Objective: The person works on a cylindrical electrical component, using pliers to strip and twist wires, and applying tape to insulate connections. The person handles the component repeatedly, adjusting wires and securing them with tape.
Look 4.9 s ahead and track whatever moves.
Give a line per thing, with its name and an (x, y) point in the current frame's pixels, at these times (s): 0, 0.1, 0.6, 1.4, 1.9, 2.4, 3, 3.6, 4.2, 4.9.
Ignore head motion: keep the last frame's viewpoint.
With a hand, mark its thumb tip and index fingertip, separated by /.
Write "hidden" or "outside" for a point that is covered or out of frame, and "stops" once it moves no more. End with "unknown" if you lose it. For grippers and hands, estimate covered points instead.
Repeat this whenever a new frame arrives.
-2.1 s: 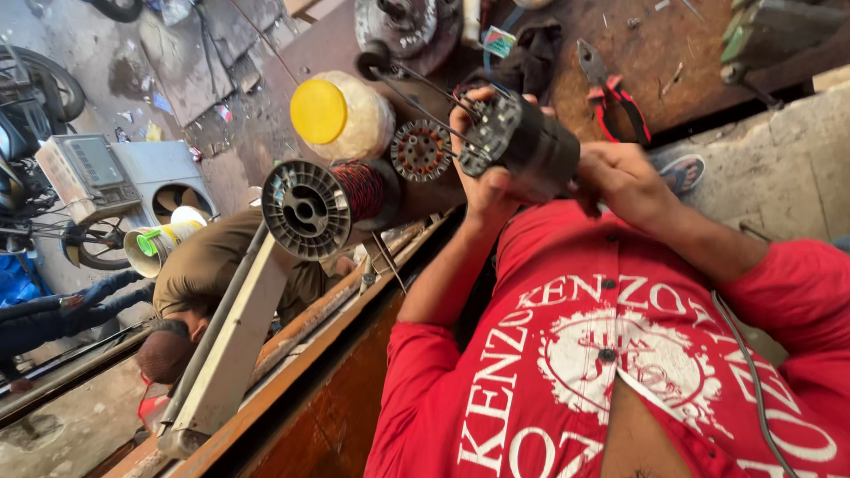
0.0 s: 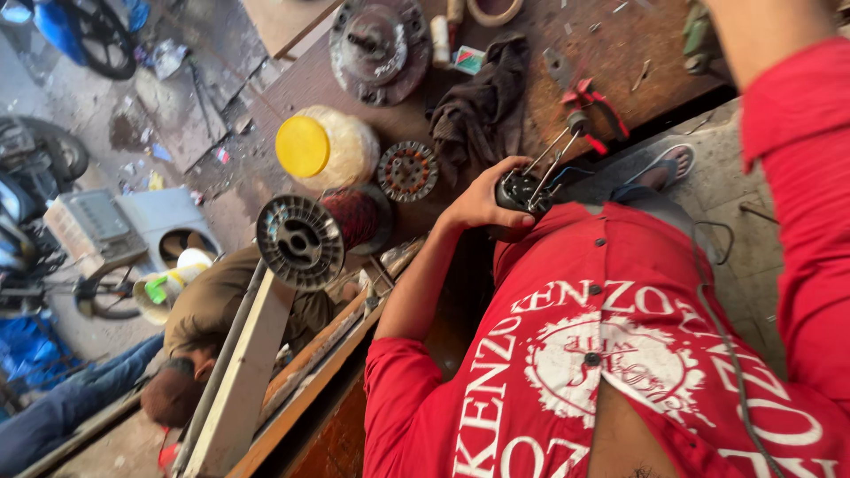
cylindrical electric motor with long bolts: (521, 194) (531, 180) (547, 153) (526, 147) (534, 184) (524, 190) (521, 149) (506, 151) (500, 154) (513, 154)
thin red wire: hidden hidden (600, 28) (600, 28) (600, 28) (600, 28) (570, 45) (604, 99) (625, 90) (643, 91)
left hand: (529, 222)/(534, 164) (538, 209)/(529, 151) (553, 169)/(520, 127) (535, 170)/(506, 124) (507, 184)/(537, 148) (483, 157)/(531, 157) (529, 157)/(499, 138) (511, 154)/(485, 138) (505, 148)/(476, 131) (425, 117)/(419, 124)
right hand: outside/(676, 12) outside/(690, 11) (687, 13)/(684, 17) (557, 127)/(560, 123) (577, 123)/(594, 86) (530, 115)/(528, 141) (540, 86)/(550, 116) (628, 91)/(639, 93) (702, 67)/(722, 62) (619, 142)/(636, 115)

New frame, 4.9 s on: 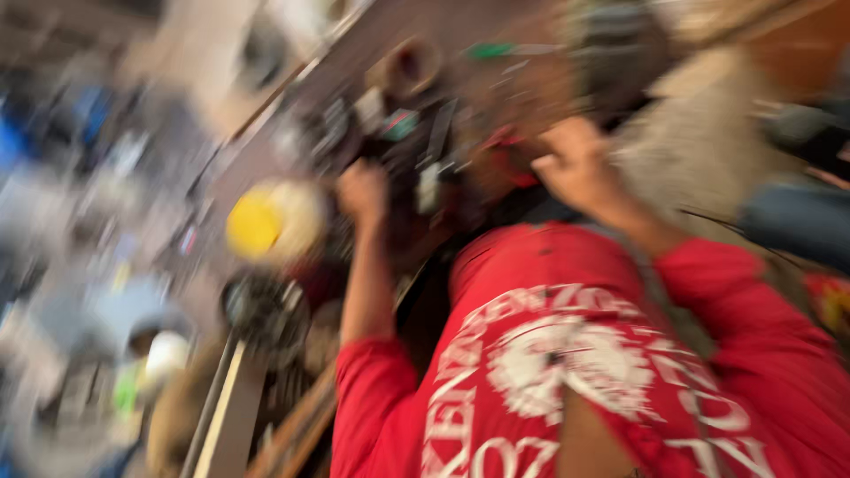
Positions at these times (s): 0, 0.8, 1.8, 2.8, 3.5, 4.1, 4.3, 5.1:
cream cylindrical capacitor with leads: (371, 110) (373, 132) (491, 131) hidden hidden hidden hidden (497, 229)
left hand: (370, 168)/(366, 176) (354, 128)/(358, 118) (472, 149)/(470, 142) (539, 176)/(558, 163) (560, 170)/(566, 157) (547, 163)/(557, 160) (548, 167)/(558, 163) (481, 212)/(484, 203)
right hand: (536, 160)/(544, 135) (505, 171)/(508, 155) (533, 196)/(524, 159) (559, 192)/(545, 193) (580, 171)/(573, 166) (582, 166)/(580, 165) (592, 170)/(589, 167) (532, 172)/(545, 159)

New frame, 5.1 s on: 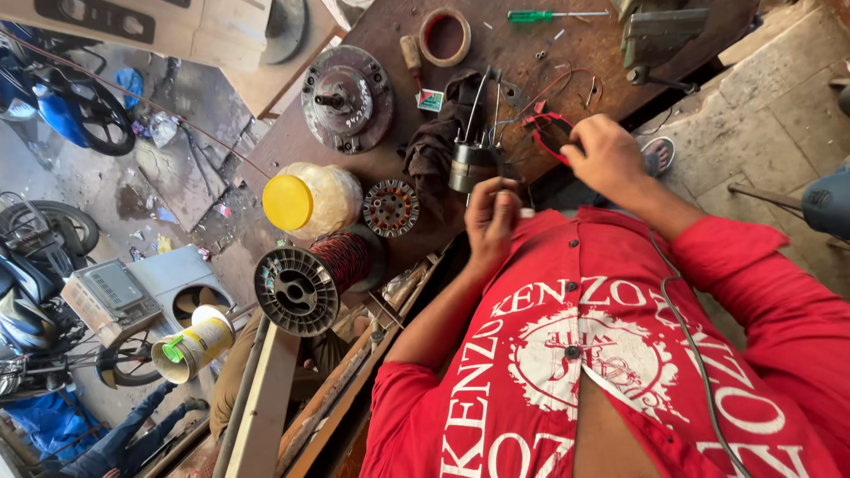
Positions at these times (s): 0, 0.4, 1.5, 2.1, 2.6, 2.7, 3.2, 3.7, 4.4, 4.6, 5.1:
red and black pliers: (547, 129) (539, 119) (606, 147) (574, 159) (580, 168) (593, 150) (530, 44) (535, 31) (545, 12) stops
cream cylindrical capacitor with leads: (522, 212) (500, 204) (529, 195) (521, 200) (497, 197) (488, 196) (461, 193) (457, 227) hidden hidden hidden
left hand: (507, 195)/(510, 185) (475, 192)/(481, 185) (520, 173)/(536, 174) (522, 168)/(538, 174) (523, 182)/(535, 190) (524, 187)/(540, 199) (513, 221)/(515, 205) (451, 232)/(451, 230) (509, 150)/(513, 142) (520, 140)/(522, 130) (525, 148)/(526, 139)
right hand: (561, 152)/(576, 139) (572, 148)/(576, 127) (618, 212)/(580, 161) (612, 203)/(568, 147) (601, 194)/(595, 202) (603, 165)/(600, 170) (560, 86)/(545, 68) (539, 50)/(544, 31) (530, 129)/(530, 120) (541, 138)/(536, 133) (539, 145)/(530, 135)

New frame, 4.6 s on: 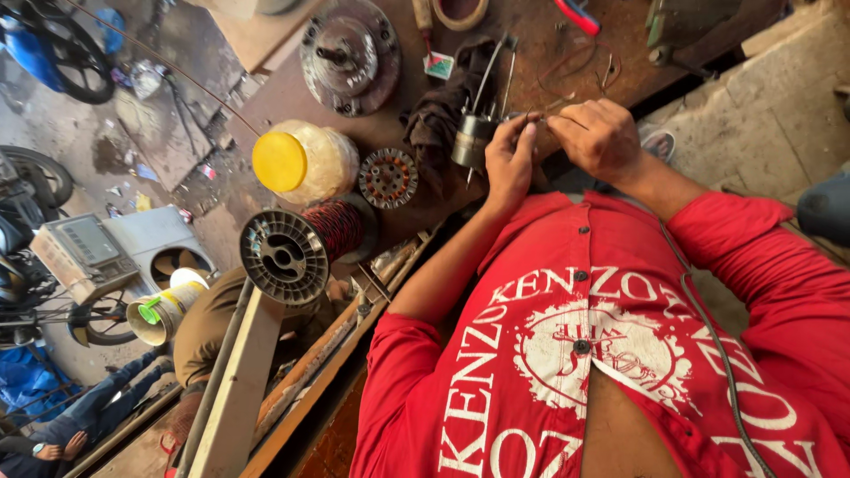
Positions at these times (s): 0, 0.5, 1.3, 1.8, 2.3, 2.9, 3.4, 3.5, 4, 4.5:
left hand: (532, 124)/(535, 113) (536, 133)/(538, 123) (537, 136)/(539, 127) (536, 136)/(538, 126) (538, 140)/(538, 128) (506, 134)/(510, 125) (500, 140)/(505, 132) (498, 137)/(503, 129) (495, 133)/(499, 126) (485, 127)/(491, 115)
right hand: (556, 125)/(552, 118) (554, 131)/(545, 121) (555, 140)/(556, 124) (546, 136)/(547, 134) (547, 140)/(539, 134) (518, 133)/(521, 127) (513, 139)/(519, 143) (509, 135)/(513, 140) (505, 129)/(504, 134) (502, 191)/(498, 185)

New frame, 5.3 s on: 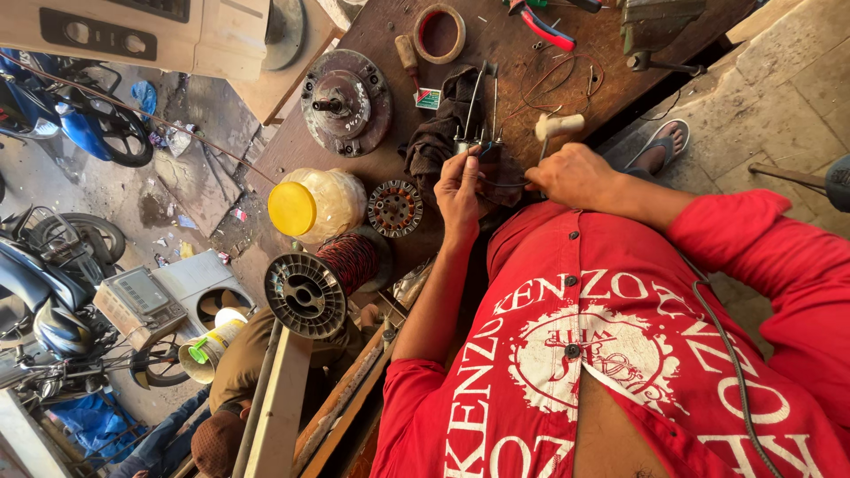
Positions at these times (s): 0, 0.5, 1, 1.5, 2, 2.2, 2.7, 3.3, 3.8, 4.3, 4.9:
red and black pliers: (538, 16) (538, 16) (538, 16) (538, 16) (538, 16) (538, 16) (538, 16) (538, 16) (538, 16) (540, 59) (542, 102)
left hand: (474, 162)/(478, 150) (480, 170)/(480, 161) (476, 167)/(478, 161) (484, 163)/(491, 157) (504, 142)/(504, 129) (507, 140)/(507, 133) (500, 139)/(501, 134) (500, 138)/(501, 131) (502, 139)/(501, 135) (490, 137)/(489, 133) (480, 136)/(484, 131)
right hand: (534, 189)/(537, 183) (585, 122)/(585, 112) (578, 118)/(580, 113) (563, 105)/(555, 100) (523, 131)/(516, 117) (520, 132)/(517, 115) (519, 134)/(517, 105) (518, 131)/(518, 123) (527, 109)/(530, 106) unknown

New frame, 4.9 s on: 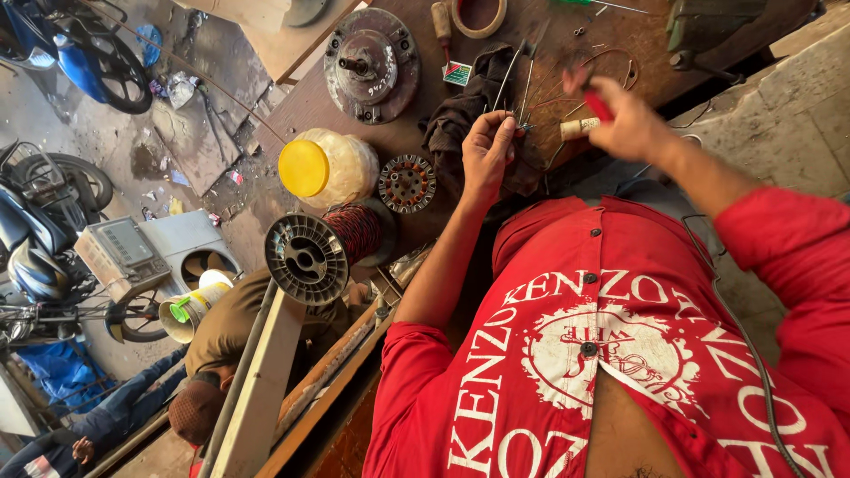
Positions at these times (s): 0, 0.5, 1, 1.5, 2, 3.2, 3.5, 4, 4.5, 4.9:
red and black pliers: (587, 93) (549, 113) (547, 133) (548, 135) (550, 129) (541, 133) (545, 125) (582, 101) (553, 139) (553, 129)
right hand: (595, 133)/(569, 91) (576, 168)/(554, 129) (574, 166)/(558, 144) (578, 173)/(561, 145) (576, 177)/(549, 131) (573, 168)/(547, 133) (575, 167)/(550, 132) (594, 168)/(564, 116) (579, 177)/(573, 124) (581, 165)/(566, 133)

